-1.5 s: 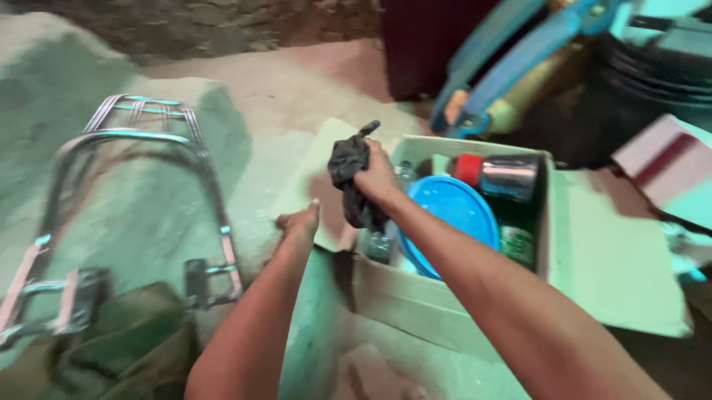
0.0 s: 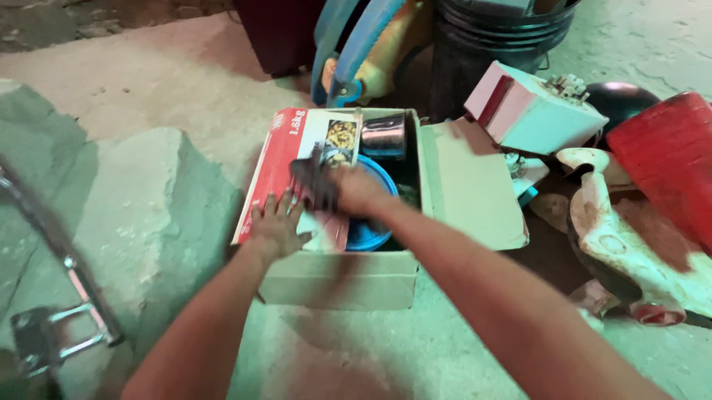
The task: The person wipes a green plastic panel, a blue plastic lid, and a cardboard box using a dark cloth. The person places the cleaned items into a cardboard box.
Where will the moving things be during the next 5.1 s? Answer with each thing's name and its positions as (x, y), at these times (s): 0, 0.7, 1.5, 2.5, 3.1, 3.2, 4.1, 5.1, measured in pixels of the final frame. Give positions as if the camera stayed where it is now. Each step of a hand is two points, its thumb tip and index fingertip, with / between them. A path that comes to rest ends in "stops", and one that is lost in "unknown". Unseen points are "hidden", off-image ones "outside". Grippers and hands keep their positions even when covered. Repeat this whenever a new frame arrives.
dark checked cloth: (315, 183) (319, 199) (316, 205) (337, 198) (319, 185) (318, 192) (355, 177) (319, 200)
red and white cardboard box: (339, 206) (334, 202) (337, 205) (334, 196) (342, 190) (337, 192) (334, 196) (287, 224)
left hand: (312, 236)/(300, 200) (292, 216)/(260, 195) (256, 234)/(251, 242) (315, 231)/(303, 201) (318, 224)/(299, 165) (318, 227)/(310, 170) (347, 206)/(333, 181) (305, 221)/(284, 197)
right hand: (333, 199)/(326, 179) (330, 233)/(322, 204) (329, 240)/(317, 217) (351, 226)/(339, 207) (322, 220)/(316, 178) (317, 211)/(319, 170) (376, 131)/(408, 116) (357, 121)/(358, 138)

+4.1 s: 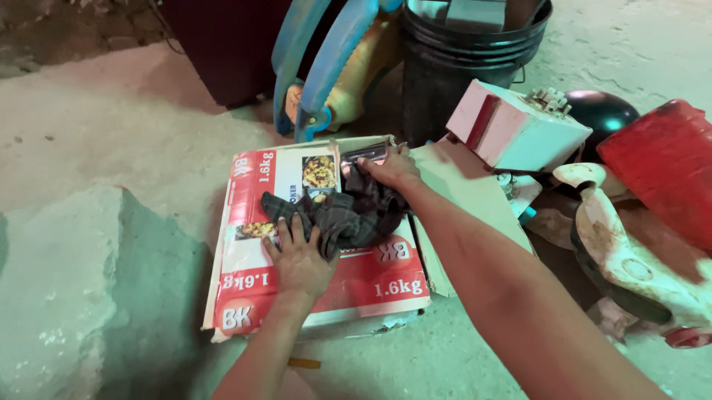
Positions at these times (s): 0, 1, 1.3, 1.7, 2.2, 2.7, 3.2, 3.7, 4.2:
dark checked cloth: (343, 216) (304, 247) (306, 246) (303, 255) (304, 267) (315, 263) (316, 267) (322, 265) (232, 279)
red and white cardboard box: (320, 239) (266, 277) (269, 271) (259, 277) (263, 281) (269, 285) (272, 280) (266, 278) (263, 276)
left hand: (338, 254)/(319, 224) (290, 276)/(262, 251) (294, 280)/(264, 249) (284, 275)/(260, 255) (286, 276)/(282, 254) (292, 269)/(296, 241) (303, 268)/(293, 231) (302, 259)/(297, 244) (182, 254)/(178, 235)
right hand: (361, 161)/(393, 141) (336, 149)/(337, 165) (341, 128)/(363, 130) (310, 148)/(299, 167) (318, 264)/(291, 243) (320, 231)/(315, 210) (323, 261)/(324, 234) (322, 249)/(320, 232) (312, 260)/(315, 229)

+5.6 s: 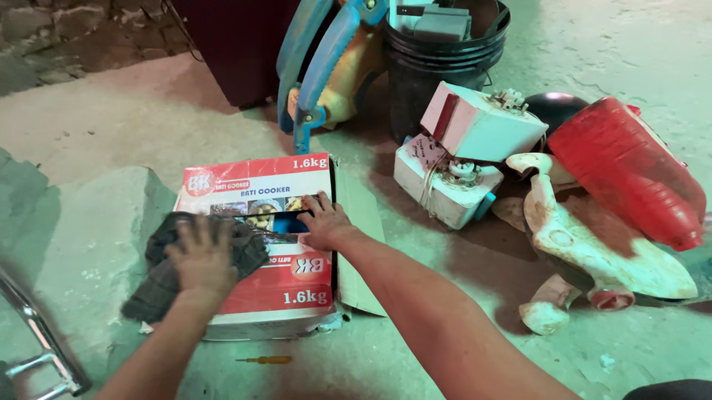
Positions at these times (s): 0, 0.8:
left hand: (233, 261)/(226, 228) (291, 240)/(292, 201)

